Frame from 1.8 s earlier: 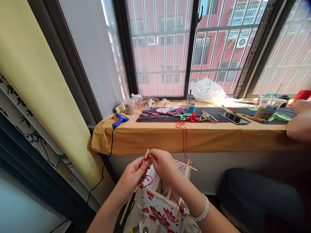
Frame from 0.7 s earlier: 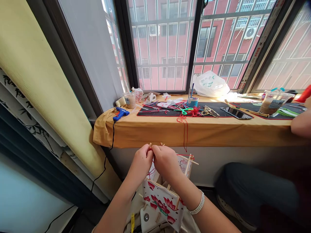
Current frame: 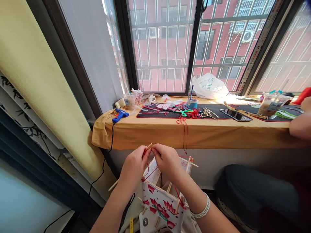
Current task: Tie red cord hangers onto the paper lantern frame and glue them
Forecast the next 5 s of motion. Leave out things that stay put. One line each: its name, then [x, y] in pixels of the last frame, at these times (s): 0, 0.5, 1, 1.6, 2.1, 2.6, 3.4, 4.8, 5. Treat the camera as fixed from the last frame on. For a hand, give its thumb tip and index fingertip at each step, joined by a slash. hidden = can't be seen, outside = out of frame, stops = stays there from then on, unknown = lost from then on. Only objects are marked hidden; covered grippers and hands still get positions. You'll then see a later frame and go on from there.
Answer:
wooden handle stick: [130, 167] [127, 169] [129, 167] [150, 156] [148, 152] [132, 161] [148, 153] [123, 172] [124, 168]
left hand: [150, 149]/[150, 156] [146, 153]/[148, 158] [146, 153]/[148, 156] [154, 156]/[149, 155] [152, 153]/[151, 160] [145, 152]/[146, 159] [154, 155]/[151, 159] [151, 157]/[148, 157] [146, 155]/[150, 154]
right hand: [153, 150]/[150, 153] [152, 153]/[149, 159] [152, 153]/[150, 160] [155, 154]/[151, 158] [153, 154]/[152, 159] [154, 157]/[152, 163] [157, 156]/[155, 159] [159, 156]/[158, 158] [159, 153]/[158, 156]

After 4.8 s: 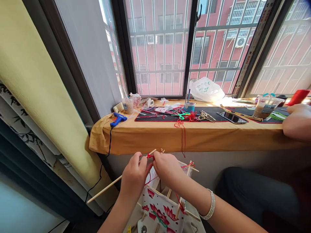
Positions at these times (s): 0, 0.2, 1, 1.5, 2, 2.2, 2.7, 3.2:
wooden handle stick: [121, 177] [122, 174] [152, 154] [150, 154] [152, 156] [153, 153] [157, 153] [154, 151]
red cord hanger: [149, 171] [149, 170] [149, 171] [149, 170] [153, 171] [155, 168] [157, 160] [155, 166]
left hand: [149, 162]/[146, 162] [144, 160]/[148, 159] [153, 159]/[149, 160] [147, 156]/[148, 164] [151, 155]/[149, 170] [149, 154]/[151, 169] [154, 157]/[163, 165] [153, 158]/[159, 168]
right hand: [157, 160]/[156, 162] [157, 157]/[156, 160] [153, 155]/[156, 163] [153, 156]/[158, 165] [152, 158]/[159, 166] [153, 156]/[159, 166] [158, 159]/[159, 162] [156, 153]/[157, 156]

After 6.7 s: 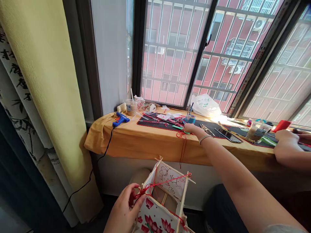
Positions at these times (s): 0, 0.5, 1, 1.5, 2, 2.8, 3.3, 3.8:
wooden handle stick: [132, 197] [133, 212] [134, 232] outside outside outside outside outside
red cord hanger: [150, 186] [147, 189] [150, 195] [149, 202] [150, 205] [158, 213] [158, 215] [160, 217]
green scissors: [179, 128] [181, 128] [183, 126] [191, 115] outside outside outside outside
left hand: [142, 193]/[140, 190] [137, 199]/[136, 211] [141, 204]/[138, 222] [137, 216]/[140, 231] [131, 221]/outside [138, 228]/outside outside [147, 232]/outside
right hand: [180, 129]/[181, 126] [184, 131]/[185, 129] [186, 130]/[187, 127] [187, 119]/[191, 116] outside outside outside outside

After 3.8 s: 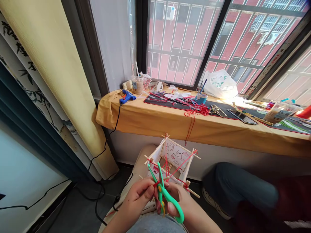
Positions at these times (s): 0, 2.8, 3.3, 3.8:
wooden handle stick: [156, 202] hidden [160, 182] hidden
red cord hanger: [166, 178] hidden [167, 162] [168, 144]
green scissors: [162, 190] hidden [176, 164] [193, 147]

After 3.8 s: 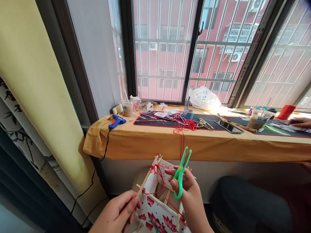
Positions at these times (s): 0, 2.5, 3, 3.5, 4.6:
red cord hanger: [156, 171] hidden hidden [139, 180] [141, 178]
green scissors: [181, 172] [168, 125] stops
blue hot glue gun: [117, 122] [113, 121] [117, 118] [134, 111] [168, 157]
right hand: [170, 180]/[172, 170] [111, 123]/[119, 125] [118, 121]/[124, 122] [137, 113]/[133, 117] [163, 162]/[165, 156]

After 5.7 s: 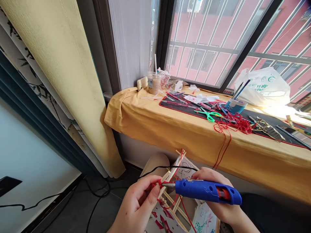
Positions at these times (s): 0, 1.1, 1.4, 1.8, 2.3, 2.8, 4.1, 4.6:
wooden handle stick: [158, 184] [152, 194] [150, 194] [146, 198] [144, 200] [137, 202] stops
red cord hanger: [168, 192] [173, 193] [171, 190] [171, 187] [170, 186] stops
blue hot glue gun: [207, 191] [206, 187] [206, 187] [208, 187] [207, 187] [203, 183] [201, 184] [205, 184]
left hand: [162, 186]/[166, 184] [162, 189]/[165, 190] [160, 191]/[165, 191] [158, 188]/[163, 197] [161, 186]/[163, 197] [158, 185]/[162, 194] [159, 184]/[157, 199] [157, 184]/[160, 193]
right hand: [201, 191]/[196, 185] [204, 188]/[198, 184] [203, 187]/[197, 185] [203, 187]/[198, 185] [203, 186]/[197, 182] [203, 188]/[199, 187] [202, 191]/[201, 193] [204, 189]/[199, 184]

